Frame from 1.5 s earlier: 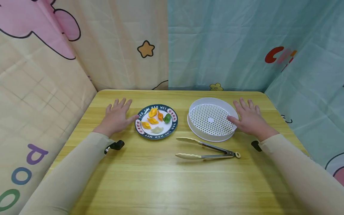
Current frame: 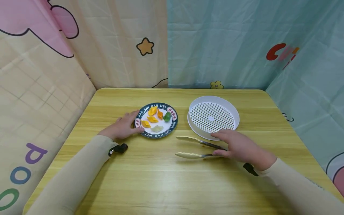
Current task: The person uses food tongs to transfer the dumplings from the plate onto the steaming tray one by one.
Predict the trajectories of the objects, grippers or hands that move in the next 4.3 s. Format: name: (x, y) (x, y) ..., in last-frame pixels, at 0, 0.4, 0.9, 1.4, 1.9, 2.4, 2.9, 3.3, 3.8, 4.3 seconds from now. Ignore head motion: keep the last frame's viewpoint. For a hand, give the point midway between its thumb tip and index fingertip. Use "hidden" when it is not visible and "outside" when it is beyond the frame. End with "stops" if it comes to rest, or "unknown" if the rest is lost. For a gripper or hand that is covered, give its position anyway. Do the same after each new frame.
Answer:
metal tongs with cream tips: (206, 149) (205, 149) (205, 149) (203, 148) (196, 138) (184, 125) (181, 124) stops
right hand: (211, 145) (210, 152) (211, 152) (209, 151) (202, 144) (192, 130) (189, 129) (187, 129) stops

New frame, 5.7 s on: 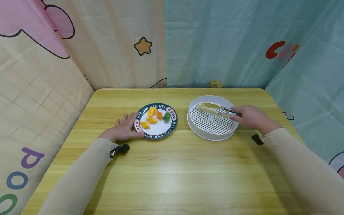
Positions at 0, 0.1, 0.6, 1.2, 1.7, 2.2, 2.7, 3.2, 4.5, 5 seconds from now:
metal tongs with cream tips: (223, 111) (222, 111) (221, 112) (220, 112) (222, 111) (213, 105) (183, 113) (177, 117) stops
right hand: (230, 114) (229, 114) (228, 115) (228, 114) (229, 113) (217, 110) (191, 121) (184, 124) stops

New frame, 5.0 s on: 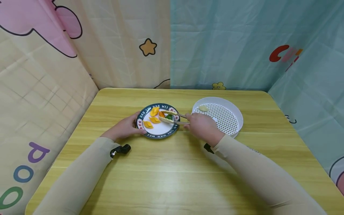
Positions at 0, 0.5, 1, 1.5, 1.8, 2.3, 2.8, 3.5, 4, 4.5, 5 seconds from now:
metal tongs with cream tips: (179, 118) (182, 115) (212, 109) (224, 113) (232, 113) (234, 115) (234, 115) (235, 113) (232, 110) (222, 110) (208, 111)
orange dumpling: (162, 114) (164, 110) (192, 99) (207, 102) (214, 103) (217, 107) stops
right hand: (186, 125) (189, 120) (219, 118) (234, 119) (239, 118) (242, 122) (242, 121) (242, 119) (240, 121) (230, 116) (215, 117)

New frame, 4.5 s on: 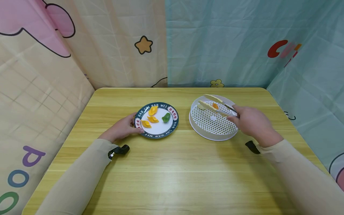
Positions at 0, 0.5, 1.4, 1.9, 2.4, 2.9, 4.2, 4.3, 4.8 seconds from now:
metal tongs with cream tips: (221, 108) (207, 110) (173, 120) (170, 122) (170, 122) (169, 122) (170, 122) (170, 120) (197, 110)
yellow dumpling: (153, 119) (153, 119) (153, 119) (153, 119) (153, 119) (152, 118) (151, 118) (151, 115) (178, 102)
right hand: (229, 114) (214, 116) (181, 127) (177, 127) (175, 126) (175, 125) (175, 125) (175, 124) (206, 120)

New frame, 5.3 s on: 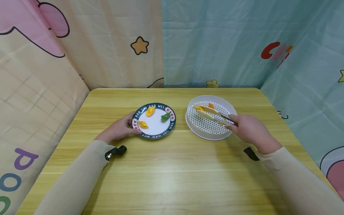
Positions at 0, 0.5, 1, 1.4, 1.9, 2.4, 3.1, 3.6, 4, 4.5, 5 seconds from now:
metal tongs with cream tips: (218, 116) (216, 121) (216, 121) (216, 118) (203, 115) (187, 115) (184, 116) (183, 117) (183, 115) (181, 118) (179, 120)
yellow dumpling: (200, 109) (199, 115) (199, 115) (196, 116) stops
right hand: (226, 123) (224, 125) (224, 125) (225, 124) (209, 120) (194, 120) (190, 121) (190, 123) (190, 122) (188, 125) (187, 127)

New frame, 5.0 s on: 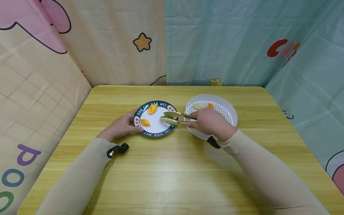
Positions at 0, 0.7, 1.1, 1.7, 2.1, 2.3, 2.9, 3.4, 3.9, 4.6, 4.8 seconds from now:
metal tongs with cream tips: (182, 119) (194, 110) (222, 112) (228, 119) (227, 120) (227, 120) (228, 120) (226, 115) (209, 112) (169, 123) (165, 126)
green dumpling: (168, 117) (177, 105) (206, 105) (211, 112) (210, 115) stops
right hand: (190, 126) (205, 120) (231, 121) (236, 127) (235, 127) (235, 126) (236, 124) (234, 122) (215, 118) (178, 132) (173, 134)

